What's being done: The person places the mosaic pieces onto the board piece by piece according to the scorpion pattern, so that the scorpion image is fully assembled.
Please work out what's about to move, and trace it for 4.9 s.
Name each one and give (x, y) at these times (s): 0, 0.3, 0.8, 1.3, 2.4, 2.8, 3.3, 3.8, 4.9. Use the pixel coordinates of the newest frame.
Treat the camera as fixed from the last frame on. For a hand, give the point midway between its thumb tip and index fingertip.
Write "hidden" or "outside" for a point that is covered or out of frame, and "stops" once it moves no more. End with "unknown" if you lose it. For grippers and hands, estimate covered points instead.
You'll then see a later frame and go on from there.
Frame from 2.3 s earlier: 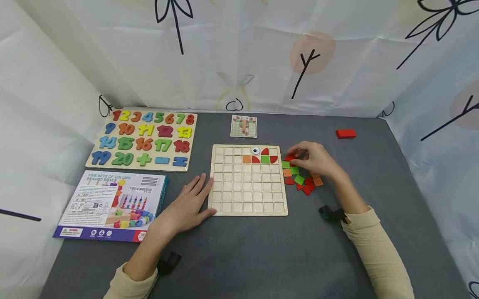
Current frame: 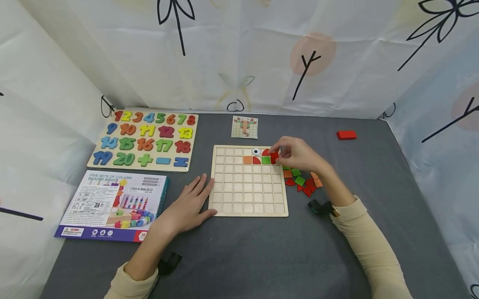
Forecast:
red quarter-circle tile: (275, 155) (267, 154) (249, 154) (241, 154) (238, 160) stops
right hand: (274, 157) (264, 156) (247, 156) (238, 157) (236, 161) (243, 162) (267, 166) (293, 172) (296, 173)

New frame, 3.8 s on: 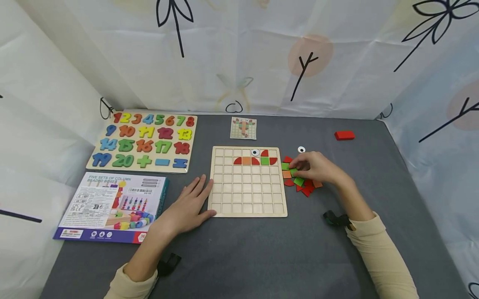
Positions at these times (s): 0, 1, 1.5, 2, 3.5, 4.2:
green square tile: (293, 172) (294, 171) (278, 166) (246, 164) (228, 160) (228, 160)
right hand: (291, 173) (294, 174) (278, 169) (246, 168) (236, 162) (280, 159)

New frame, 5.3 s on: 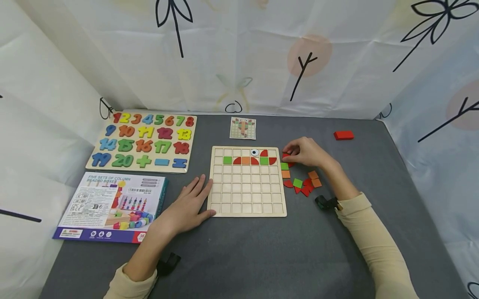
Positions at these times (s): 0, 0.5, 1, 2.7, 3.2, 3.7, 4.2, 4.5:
red quarter-circle tile: (286, 155) (286, 154) (284, 152) (227, 152) stops
right hand: (284, 157) (284, 158) (282, 155) (223, 151) (225, 151) (230, 154) (256, 158) (275, 159)

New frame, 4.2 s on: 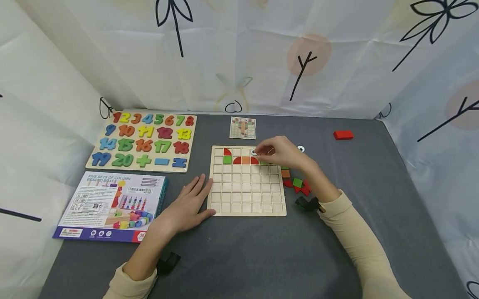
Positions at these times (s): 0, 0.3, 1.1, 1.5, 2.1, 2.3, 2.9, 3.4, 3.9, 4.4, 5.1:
red quarter-circle tile: hidden hidden (292, 163) (292, 160) (270, 158) (259, 158) (232, 157) (219, 157) stops
right hand: (256, 157) (274, 159) (290, 164) (291, 162) (269, 160) (257, 160) (229, 160) (216, 159) (216, 160) (217, 161) (236, 161)

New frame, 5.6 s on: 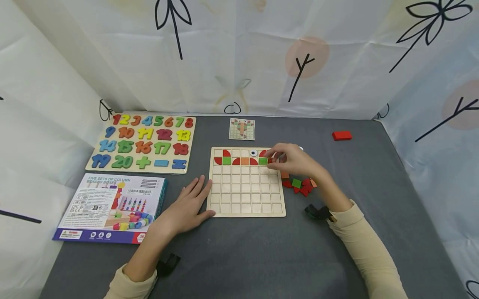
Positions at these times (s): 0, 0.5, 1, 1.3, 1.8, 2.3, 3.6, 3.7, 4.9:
green square tile: (296, 183) (296, 183) (296, 183) (296, 183) (296, 182) (296, 179) (255, 170) stops
right hand: (266, 163) (289, 172) (300, 179) (299, 184) (298, 183) (296, 181) (254, 171) (254, 171) (278, 164)

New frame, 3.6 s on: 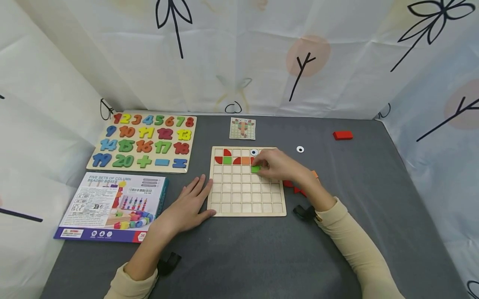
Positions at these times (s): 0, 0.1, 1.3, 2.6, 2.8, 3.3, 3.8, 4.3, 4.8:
green square tile: hidden hidden (283, 164) (277, 163) (265, 164) (243, 168) (237, 168) stops
right hand: (255, 170) (254, 170) (278, 164) (277, 165) (265, 167) (242, 171) (235, 171) (236, 170) (257, 164)

